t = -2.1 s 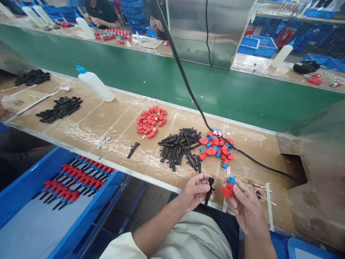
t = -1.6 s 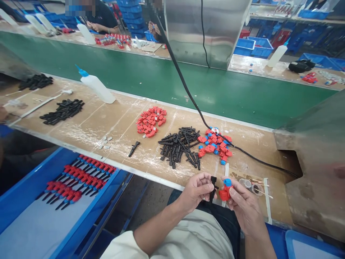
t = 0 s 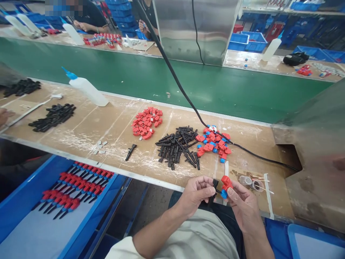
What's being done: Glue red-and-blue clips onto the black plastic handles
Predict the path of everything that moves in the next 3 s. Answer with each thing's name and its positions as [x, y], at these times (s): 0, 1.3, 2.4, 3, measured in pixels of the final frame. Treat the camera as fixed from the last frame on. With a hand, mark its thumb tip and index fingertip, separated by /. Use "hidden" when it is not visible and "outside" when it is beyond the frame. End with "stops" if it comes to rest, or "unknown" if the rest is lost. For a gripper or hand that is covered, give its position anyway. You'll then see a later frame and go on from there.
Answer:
black plastic handle: [213, 190] [213, 194] [219, 212] [217, 232]
red-and-blue clip: [226, 186] [219, 191] [220, 220] [218, 244]
left hand: [217, 189]/[214, 185] [218, 197]/[212, 194] [214, 225]/[214, 204] [209, 241]/[214, 223]
right hand: [227, 189]/[221, 181] [218, 192]/[217, 187] [218, 220]/[219, 206] [217, 243]/[215, 230]

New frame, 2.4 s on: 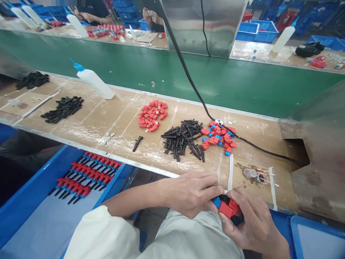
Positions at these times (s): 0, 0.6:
black plastic handle: [225, 201] [224, 219]
red-and-blue clip: [226, 208] [225, 229]
left hand: [222, 212]/[221, 194] [217, 226]/[220, 210]
right hand: [225, 208]/[226, 195] [223, 228]/[222, 217]

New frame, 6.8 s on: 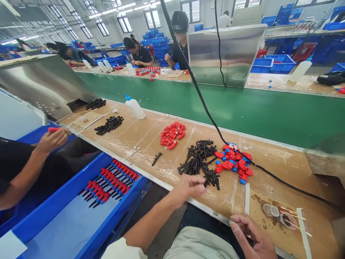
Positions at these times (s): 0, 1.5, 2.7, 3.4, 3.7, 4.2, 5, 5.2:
black plastic handle: [205, 183] [250, 235] [268, 241] [272, 242] [269, 240] [265, 236] [264, 238] [264, 241]
wooden glue swab: [298, 228] [297, 232] [310, 244] [300, 248] [294, 246] [280, 238] [286, 244] [287, 247]
left hand: [206, 184]/[205, 188] [258, 237]/[252, 237] [278, 243]/[270, 242] [282, 244]/[279, 247] [279, 241]/[276, 247] [276, 235]/[269, 245] [274, 240]/[273, 250] [275, 247]/[270, 254]
right hand: [234, 222]/[231, 216] [299, 234]/[292, 230] [324, 245]/[314, 245] [309, 254]/[301, 254] [302, 254]/[296, 252] [290, 258]/[279, 244] [302, 257]/[292, 253] [301, 257]/[291, 253]

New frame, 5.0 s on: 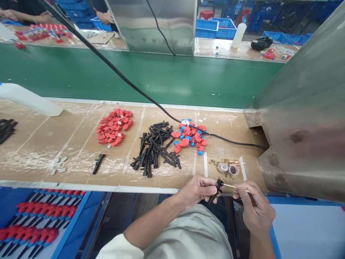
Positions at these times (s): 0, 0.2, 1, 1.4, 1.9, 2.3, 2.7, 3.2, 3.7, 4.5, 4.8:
black plastic handle: [216, 190] [216, 192] [212, 191] [209, 194] [209, 192] [212, 192] [207, 192] [189, 185] [179, 189] [182, 171] [183, 171]
red-and-blue clip: hidden hidden hidden hidden hidden hidden hidden hidden [198, 156] [202, 167] [207, 167]
wooden glue swab: [231, 186] [232, 188] [220, 190] [235, 194] [248, 180] [229, 188] [245, 175] hidden hidden [237, 169] [237, 169]
left hand: [221, 190]/[224, 194] [221, 194]/[222, 197] [218, 189]/[216, 196] [212, 192]/[219, 193] [211, 191]/[218, 191] [214, 189]/[221, 191] [210, 190]/[216, 190] [190, 182]/[197, 181] [181, 187]/[186, 182] [182, 167]/[189, 166] [183, 167]/[189, 167]
right hand: [241, 189]/[235, 190] [241, 189]/[234, 190] [229, 201]/[216, 200] [244, 198]/[239, 200] [254, 184]/[251, 182] [234, 190]/[229, 189] [249, 179]/[244, 176] [216, 165]/[217, 162] [199, 160]/[200, 156] [203, 166]/[198, 165] [206, 165]/[202, 167]

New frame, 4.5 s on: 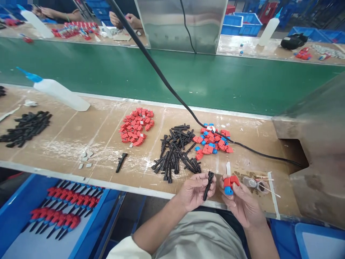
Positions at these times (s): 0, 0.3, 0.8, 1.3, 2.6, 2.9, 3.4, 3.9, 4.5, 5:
black plastic handle: [208, 186] [210, 186] [209, 184] [210, 184] [212, 191] [214, 189] [213, 188] [211, 192] [217, 210] [215, 231]
red-and-blue clip: [231, 184] [235, 184] [231, 183] [223, 182] [226, 184] [226, 183] [220, 185] [219, 198] [218, 219] [213, 241]
left hand: [210, 183]/[214, 181] [212, 183]/[215, 182] [212, 181]/[215, 180] [214, 180]/[213, 179] [219, 189]/[213, 186] [220, 191]/[212, 187] [218, 193]/[212, 194] [213, 207]/[218, 191] [212, 225]/[215, 208] [207, 242]/[216, 225]
right hand: [233, 184]/[224, 179] [235, 183]/[227, 181] [237, 177]/[227, 178] [226, 180]/[220, 175] [227, 185]/[224, 176] [225, 187]/[223, 177] [220, 187]/[217, 179] [217, 205]/[217, 190] [218, 222]/[216, 209] [212, 242]/[212, 232]

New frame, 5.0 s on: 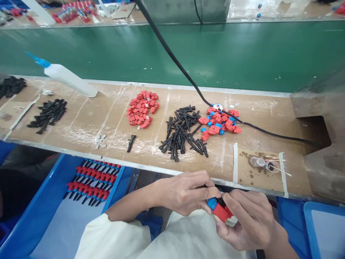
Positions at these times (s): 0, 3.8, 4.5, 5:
black plastic handle: hidden [211, 155] [250, 186] [246, 171]
left hand: [213, 209]/[222, 196] [203, 144]/[209, 141] [243, 174]/[243, 169] [251, 165]/[245, 164]
right hand: [218, 211]/[218, 202] [235, 181]/[221, 168] [246, 192]/[239, 182] [281, 174]/[277, 173]

